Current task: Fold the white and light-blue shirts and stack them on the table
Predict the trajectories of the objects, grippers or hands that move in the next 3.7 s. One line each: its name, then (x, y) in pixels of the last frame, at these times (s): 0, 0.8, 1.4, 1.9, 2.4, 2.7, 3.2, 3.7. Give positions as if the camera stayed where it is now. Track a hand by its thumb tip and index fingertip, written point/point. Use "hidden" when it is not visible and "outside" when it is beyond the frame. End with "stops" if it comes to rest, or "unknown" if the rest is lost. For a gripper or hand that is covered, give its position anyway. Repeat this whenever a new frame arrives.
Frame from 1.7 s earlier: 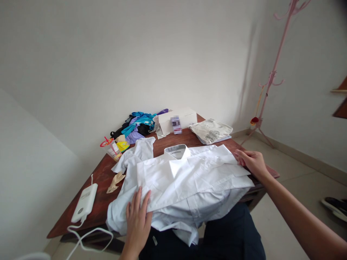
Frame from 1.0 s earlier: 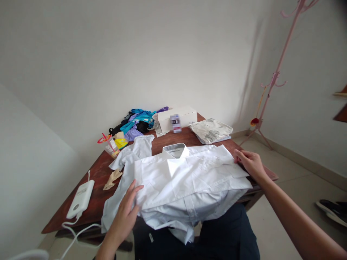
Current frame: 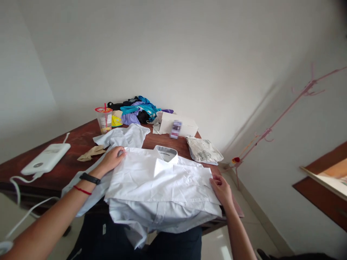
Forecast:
white collared shirt: (162, 186) (161, 190) (164, 189) (163, 190) (163, 191) (163, 191) (168, 199) (167, 200)
left hand: (126, 153)/(125, 153) (136, 155)/(137, 148) (148, 178)/(152, 165) (148, 178)/(152, 166) (148, 177)/(151, 165) (148, 178)/(151, 165) (148, 177)/(150, 165) (159, 176)/(161, 166)
right hand: (211, 179)/(213, 177) (210, 179)/(213, 177) (210, 180)/(212, 177) (223, 203)/(222, 200) (208, 220)/(206, 218) (199, 221)/(198, 218) (230, 197)/(228, 196) (225, 212)/(225, 217)

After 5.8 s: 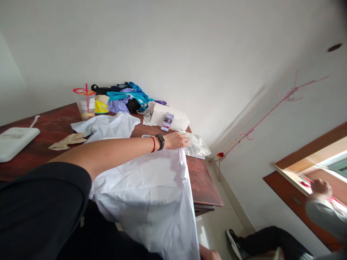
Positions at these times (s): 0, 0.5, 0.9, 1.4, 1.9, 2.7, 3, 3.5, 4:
white collared shirt: (152, 189) (147, 188) (147, 189) (144, 187) (143, 182) (143, 175) (143, 172) (142, 172) (140, 175)
left hand: (183, 143)/(183, 148) (163, 158)/(164, 161) (171, 158)/(169, 155) (169, 154)/(166, 152) (165, 137)/(163, 136) (152, 132)/(152, 130) (162, 142)/(165, 134) (163, 158)/(171, 151) (164, 157)/(171, 149)

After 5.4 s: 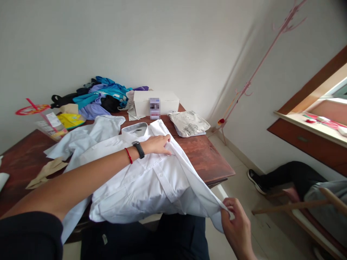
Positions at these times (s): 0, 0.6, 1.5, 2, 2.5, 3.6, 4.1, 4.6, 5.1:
white collared shirt: (149, 177) (149, 178) (141, 178) (138, 180) (140, 181) (147, 179) (147, 180) (144, 185) (143, 168)
left hand: (171, 152)/(169, 143) (155, 136)/(162, 130) (145, 117)/(142, 115) (134, 117)/(134, 120) (154, 151)/(162, 140) (167, 153)/(177, 149) (170, 158)/(174, 154) (171, 163)/(174, 158) (190, 187)/(190, 175)
right hand: (225, 208)/(224, 209) (215, 207)/(214, 209) unknown

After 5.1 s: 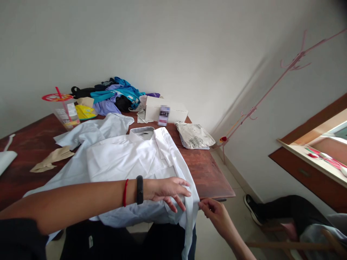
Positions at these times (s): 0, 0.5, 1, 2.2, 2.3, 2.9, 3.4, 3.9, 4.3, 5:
white collared shirt: (145, 172) (145, 172) (146, 170) (146, 172) (146, 171) (150, 190) (148, 187) (148, 187) (149, 183) (153, 185)
left hand: (194, 199)/(192, 188) (188, 193)/(186, 196) (184, 202)/(183, 200) (183, 202)/(182, 201) (183, 202)/(181, 201) (186, 184)/(191, 170) (137, 161)/(142, 150) (72, 180)/(79, 170) (89, 163)/(96, 156) (134, 151)/(139, 151)
right hand: (199, 202)/(200, 210) (198, 204)/(201, 216) (202, 203)/(208, 215) (199, 216)/(200, 225) (201, 215)/(201, 222) unknown

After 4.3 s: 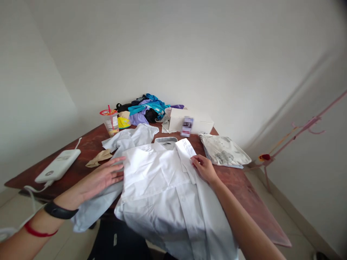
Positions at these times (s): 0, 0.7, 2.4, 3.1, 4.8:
white collared shirt: (169, 195) (173, 198) (164, 190) (171, 198) (176, 195)
left hand: (122, 165)/(127, 160) (157, 160)/(162, 159) unknown
right hand: (191, 159)/(190, 162) (191, 162)/(189, 165) (148, 146)/(148, 148) (148, 162)/(158, 153) (163, 191)/(152, 187)

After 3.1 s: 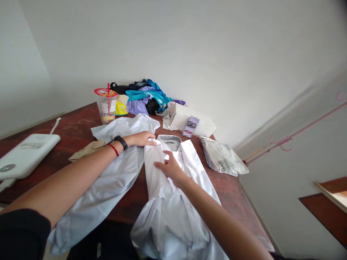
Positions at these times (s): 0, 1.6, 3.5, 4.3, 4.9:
white collared shirt: (175, 204) (182, 202) (182, 210) (183, 207) (184, 205)
left hand: (159, 144)/(152, 145) (156, 143)/(159, 134) outside (175, 205)/(172, 174) (181, 198)/(174, 166)
right hand: (154, 163)/(163, 153) (171, 199)/(160, 194) (175, 191)/(173, 182) (196, 185)/(197, 186) (204, 176)/(205, 178)

